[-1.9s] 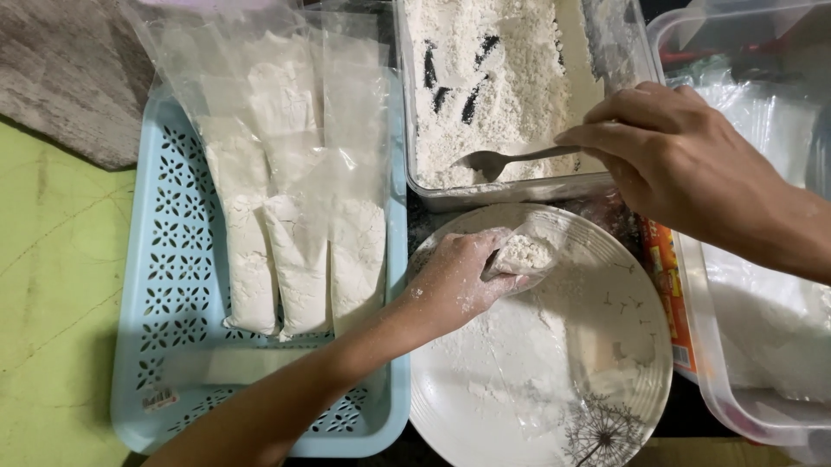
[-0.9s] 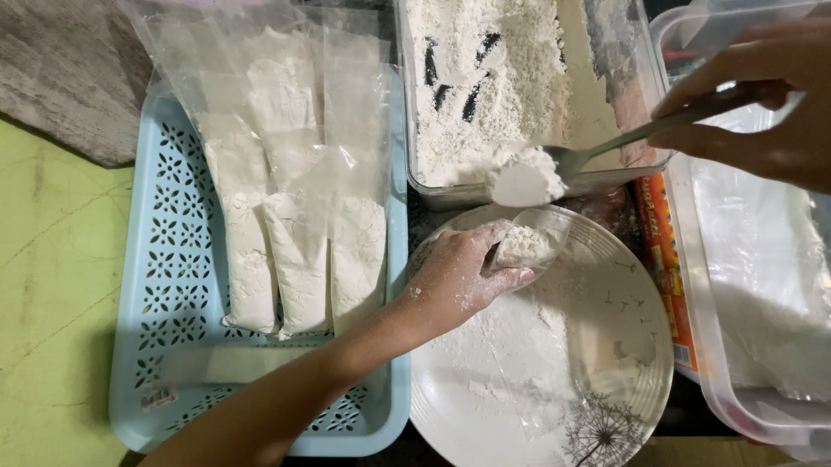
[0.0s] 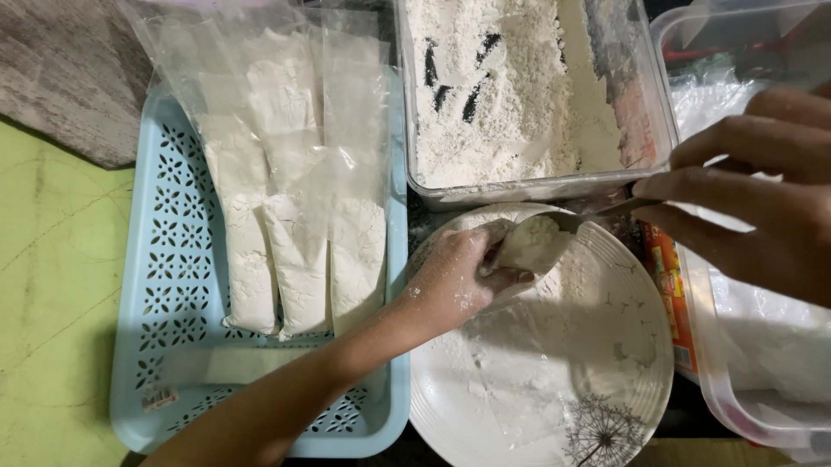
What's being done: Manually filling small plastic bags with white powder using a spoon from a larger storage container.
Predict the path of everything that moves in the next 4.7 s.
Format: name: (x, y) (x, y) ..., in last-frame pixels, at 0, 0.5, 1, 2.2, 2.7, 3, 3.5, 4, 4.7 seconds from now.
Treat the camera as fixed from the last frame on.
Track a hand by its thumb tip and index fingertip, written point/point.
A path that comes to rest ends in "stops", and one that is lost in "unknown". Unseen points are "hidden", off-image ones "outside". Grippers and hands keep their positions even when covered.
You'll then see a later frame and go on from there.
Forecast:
metal spoon: (600, 214) (578, 245) (599, 144) (577, 168) (592, 151) (594, 132) (623, 183) (583, 223) (586, 223)
left hand: (538, 280)/(511, 265) (535, 276)/(520, 266) (532, 276)/(518, 249) (526, 285)/(493, 283) (528, 280)/(498, 259) (532, 279)/(513, 235) (536, 281)/(484, 277) (537, 279)/(528, 251) (536, 264)/(524, 238)
right hand: (633, 215)/(646, 184) (705, 230)/(626, 221) (714, 145)/(718, 145) (640, 159)/(618, 152) (648, 140)/(644, 125) (654, 102)/(644, 92) (673, 171)/(676, 143) (623, 226)/(635, 194) (693, 247)/(650, 216)

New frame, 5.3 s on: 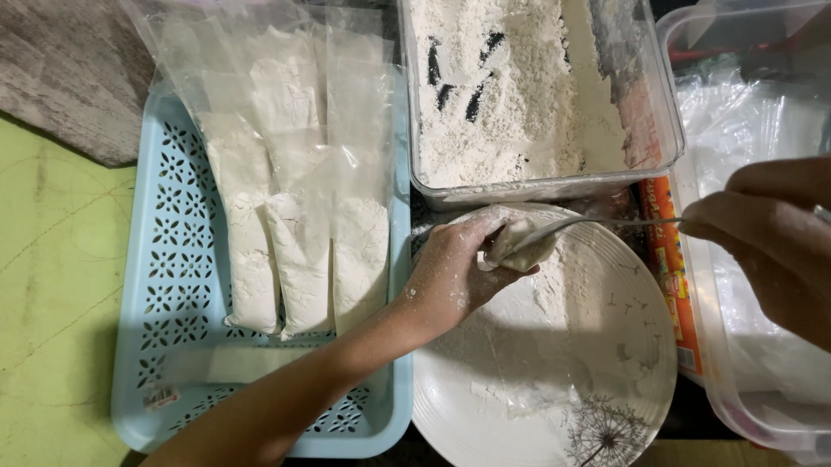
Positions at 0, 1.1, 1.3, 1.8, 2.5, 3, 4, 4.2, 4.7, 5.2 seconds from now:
metal spoon: (597, 221) (611, 194) (599, 182) (538, 254) (558, 262) (581, 257) (561, 161) (569, 161) (582, 141) (580, 137)
small clear plastic bag of powder: (512, 249) (513, 245) (521, 246) (522, 237) (528, 241) (523, 234) (535, 252) (531, 244) stops
left hand: (540, 264)/(508, 249) (542, 265)/(540, 221) (538, 266)/(532, 214) (529, 274)/(525, 254) (494, 260)/(543, 227) (513, 262)/(523, 234) (537, 273)/(527, 256) (534, 266)/(524, 249) (507, 250)/(523, 234) (521, 252)/(531, 231)
right hand: (688, 226)/(692, 211) (770, 144)/(702, 165) (693, 153)/(684, 153) (573, 258)/(547, 228) (585, 248)/(566, 239) (603, 245)/(586, 232) (627, 144)/(595, 144) (626, 157)/(613, 140) (630, 138)/(632, 120) (634, 131)/(634, 110)

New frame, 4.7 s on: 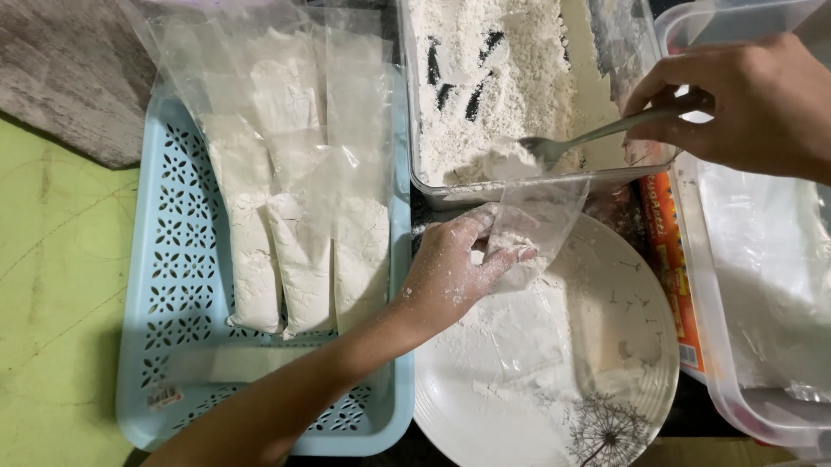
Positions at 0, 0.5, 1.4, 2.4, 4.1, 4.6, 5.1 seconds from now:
metal spoon: (582, 139) (580, 135) (665, 134) (639, 160) (606, 181) (669, 146) (648, 151)
left hand: (508, 248)/(523, 232) (522, 250)/(532, 229) (529, 249)/(515, 241) (549, 246)/(525, 240) (538, 264)/(531, 217) (524, 251)/(518, 221) (533, 266)/(520, 211)
right hand: (630, 135)/(633, 117) (635, 128)/(634, 107) (744, 124)/(759, 95) (729, 156)/(738, 125) (727, 160)/(704, 159) (759, 124)/(770, 121) (742, 102)/(739, 99)

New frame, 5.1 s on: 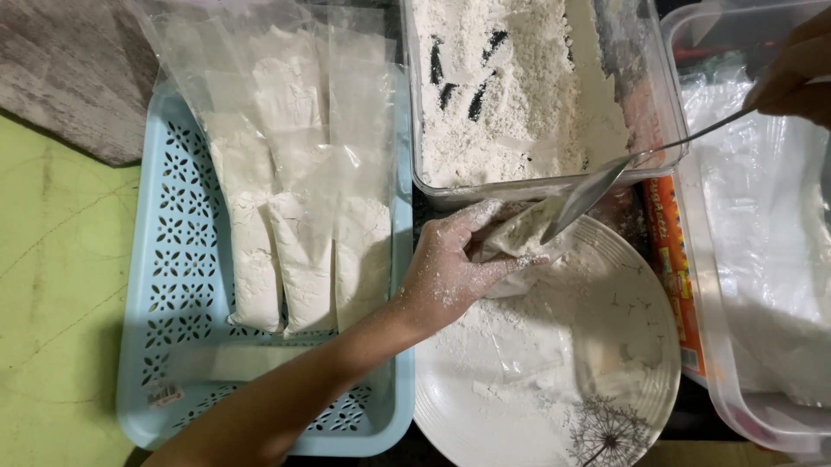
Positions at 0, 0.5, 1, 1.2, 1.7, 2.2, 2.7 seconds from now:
metal spoon: (653, 150) (643, 104) (597, 201) (559, 272) (597, 218) (517, 99) (552, 146)
small clear plastic bag of powder: (522, 239) (527, 245) (512, 283) (526, 237) (544, 222) (551, 244) (543, 239)
left hand: (538, 264)/(525, 209) (537, 268)/(529, 210) (493, 239)/(521, 228) (529, 270)/(522, 217) (541, 286)/(539, 248) (544, 273)/(544, 223) (533, 259)/(527, 211)
right hand: (749, 102)/(746, 99) (734, 59)/(723, 73) (636, 194)/(613, 173) (587, 262)/(548, 225) (633, 227)/(606, 204) (598, 72)/(560, 83) (605, 136)/(603, 126)

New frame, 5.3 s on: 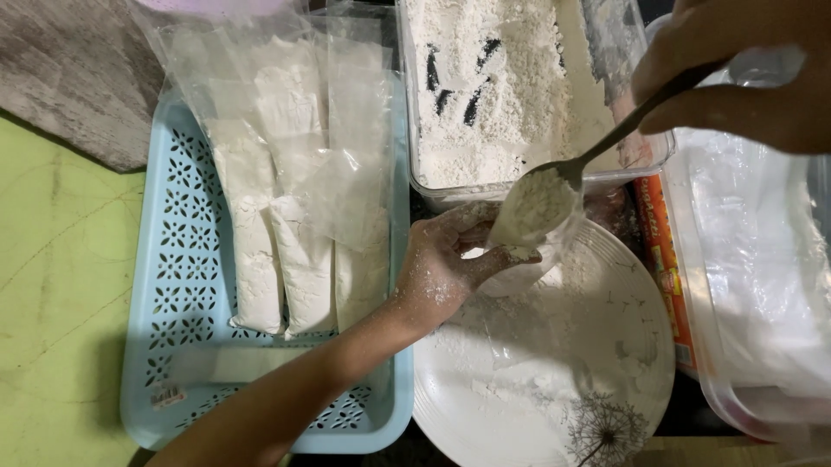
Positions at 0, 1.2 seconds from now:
metal spoon: (597, 149) (631, 32)
right hand: (629, 126)/(629, 100) (641, 54)/(639, 53)

